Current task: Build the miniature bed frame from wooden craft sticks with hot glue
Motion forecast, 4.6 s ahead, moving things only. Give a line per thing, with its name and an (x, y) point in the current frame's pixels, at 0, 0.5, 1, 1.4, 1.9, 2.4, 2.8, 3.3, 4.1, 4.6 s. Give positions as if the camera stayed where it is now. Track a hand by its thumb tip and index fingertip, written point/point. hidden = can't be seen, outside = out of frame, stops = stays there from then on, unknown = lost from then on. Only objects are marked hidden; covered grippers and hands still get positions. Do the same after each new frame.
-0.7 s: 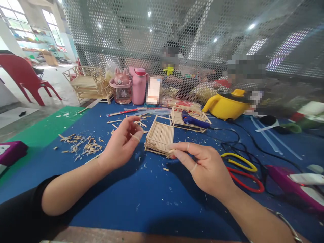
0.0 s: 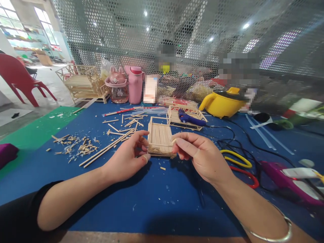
short wooden stick piece: (173, 142) (163, 157) (161, 158) (158, 152) (154, 151) (155, 150) hidden hidden (150, 172) (150, 172)
left hand: (147, 155)/(149, 134) (160, 160)/(165, 155) (158, 164)/(163, 159) (145, 152)/(144, 128) (152, 153)/(147, 130) (155, 149)/(149, 132) (155, 150)/(150, 133) (156, 152)/(151, 134) (152, 159)/(152, 133) (141, 155)/(145, 135)
right hand: (175, 139)/(171, 141) (167, 149)/(168, 169) (165, 156)/(164, 161) (164, 151)/(165, 158) (161, 149)/(160, 156) (161, 148)/(161, 154) (160, 151)/(157, 136) (160, 149)/(156, 139) (180, 151)/(171, 127) (219, 171)/(223, 156)

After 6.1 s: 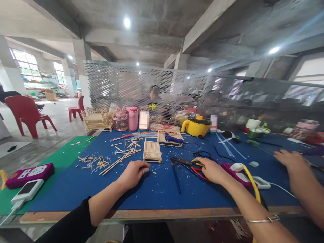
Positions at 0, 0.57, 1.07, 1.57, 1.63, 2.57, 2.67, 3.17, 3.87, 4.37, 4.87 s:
scissors with red and yellow handles: (192, 166) (203, 160) (201, 156) (184, 156) (181, 156) (173, 152) (173, 153) (174, 154) (160, 168) (158, 170) (158, 174)
short wooden stick piece: hidden (156, 159) (161, 154) (161, 160) (160, 158) (157, 158) (157, 158) (159, 160) (154, 154) (155, 157) (158, 162)
left hand: (148, 168)/(151, 169) (157, 156)/(154, 161) (162, 156)/(159, 159) (163, 157)/(159, 162) (160, 156)/(158, 161) (157, 160)/(158, 162) (157, 159)/(159, 162) (159, 159)/(161, 166) (153, 153)/(154, 162) (153, 156)/(154, 163) (155, 161)/(156, 168)
right hand: (204, 167)/(195, 161) (196, 167)/(192, 155) (194, 152)/(197, 151) unknown

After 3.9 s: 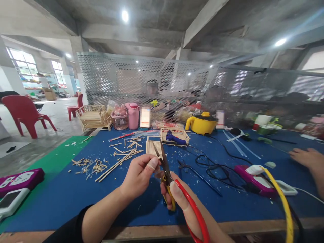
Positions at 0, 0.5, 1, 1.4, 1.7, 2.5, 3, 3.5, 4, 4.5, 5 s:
scissors with red and yellow handles: (171, 181) (170, 184) (171, 192) (171, 192) (173, 190) (178, 190) (176, 187) (178, 191) (176, 193) (177, 185) (178, 188)
short wooden stick piece: (159, 158) (160, 162) (164, 168) hidden hidden hidden hidden hidden hidden hidden hidden
left hand: (159, 157)/(160, 168) (158, 161)/(160, 170) (162, 168)/(162, 177) (160, 169)/(161, 178) (163, 171)/(164, 179) (169, 177)/(167, 189) (167, 177)/(159, 189) (165, 177)/(167, 181) (161, 174)/(161, 180) (161, 168)/(164, 175) (164, 174)/(170, 181)
right hand: (172, 180)/(158, 176) (163, 185)/(163, 181) (165, 197)/(168, 174) (161, 195)/(165, 178) (164, 193)/(173, 185) (163, 198)/(179, 181) (164, 197)/(173, 178) (164, 199)/(171, 187) (164, 195)/(174, 200) (164, 191)/(172, 183) (165, 196)/(173, 187)

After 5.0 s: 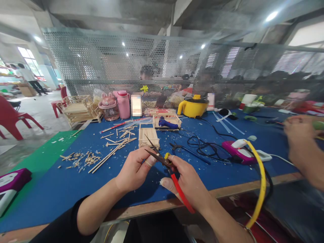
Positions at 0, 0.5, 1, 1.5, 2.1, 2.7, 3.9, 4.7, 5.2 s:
scissors with red and yellow handles: (170, 168) (172, 169) (194, 153) (188, 143) stops
short wooden stick piece: hidden (156, 151) (151, 161) (147, 158) (147, 150) (147, 143) (146, 146) hidden hidden
left hand: (156, 157)/(162, 163) (155, 152)/(156, 161) (150, 150)/(152, 158) (148, 157)/(143, 169) (145, 147)/(144, 159) (139, 145)/(136, 131) (147, 143)/(139, 135) (147, 145)/(140, 135) (147, 146)/(140, 136)
right hand: (158, 177)/(166, 168) (160, 170)/(169, 173) (193, 154)/(198, 156) (188, 143)/(194, 144) (150, 149)/(147, 151) (149, 143)/(148, 145) (148, 144)/(146, 145) (150, 144)/(147, 137) (151, 144)/(147, 135)

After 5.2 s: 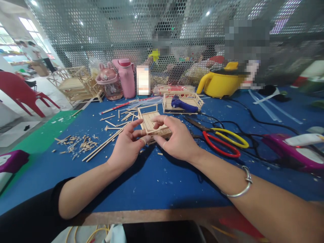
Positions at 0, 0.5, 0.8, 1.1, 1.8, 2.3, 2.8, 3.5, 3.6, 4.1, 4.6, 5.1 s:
short wooden stick piece: hidden (140, 145) (145, 144) (149, 136) (149, 135) (148, 135) hidden hidden hidden hidden hidden hidden
left hand: (152, 136)/(144, 120) (141, 137)/(141, 121) (145, 138)/(142, 121) (142, 140)/(145, 123) (147, 137)/(163, 117) (150, 134)/(161, 120) (146, 135)/(159, 116) (147, 135)/(159, 107) (147, 136)/(158, 107) (151, 135)/(159, 106) (152, 135)/(157, 107) (149, 136)/(155, 106)
right hand: (159, 133)/(153, 120) (143, 152)/(142, 151) (149, 145)/(149, 148) (154, 136)/(153, 137) (153, 135)/(153, 138) (152, 137)/(150, 136) (165, 134)/(156, 112) (164, 136)/(159, 104) (164, 136)/(159, 104) (159, 136)/(159, 101) (161, 134)/(156, 103) (160, 133)/(156, 105)

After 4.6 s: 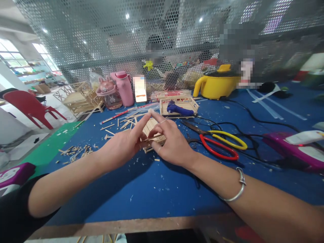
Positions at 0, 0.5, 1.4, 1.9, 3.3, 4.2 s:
miniature wooden stick bed frame: (152, 132) (151, 132) (149, 133) (146, 131) (146, 129) (144, 131)
left hand: (146, 142)/(149, 114) (143, 143)/(147, 114) (140, 148)/(137, 115) (142, 146)/(134, 117) (147, 146)/(133, 118) (146, 145)/(132, 119)
right hand: (155, 140)/(147, 111) (154, 139)/(147, 113) (150, 140)/(141, 120) (151, 140)/(143, 119) (156, 142)/(152, 116) (151, 144)/(143, 120)

